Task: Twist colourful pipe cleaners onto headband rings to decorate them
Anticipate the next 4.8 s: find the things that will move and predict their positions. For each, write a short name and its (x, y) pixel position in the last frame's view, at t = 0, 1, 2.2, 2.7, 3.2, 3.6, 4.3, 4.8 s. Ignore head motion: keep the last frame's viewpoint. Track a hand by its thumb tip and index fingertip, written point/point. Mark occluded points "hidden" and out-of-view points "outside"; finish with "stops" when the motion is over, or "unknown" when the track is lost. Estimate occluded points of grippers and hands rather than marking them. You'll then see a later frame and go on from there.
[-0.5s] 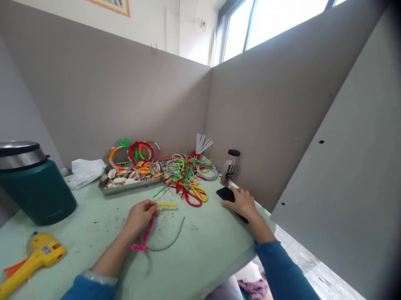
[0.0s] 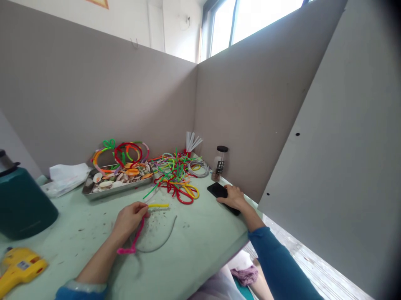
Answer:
grey headband with pink and yellow pipe cleaners: (146, 213) (151, 212) (149, 209) (152, 204) (154, 210) stops
left hand: (148, 207)/(148, 210) (150, 207)/(151, 208) (150, 202)/(151, 203) (147, 203)/(150, 200) (151, 208)/(153, 207) (152, 205)/(152, 212) (151, 206)/(150, 208) (152, 205)/(151, 209)
right hand: (218, 199)/(224, 187) (160, 206)/(161, 207) (160, 204)/(159, 205) (160, 203)/(159, 207) (158, 207)/(158, 210) stops

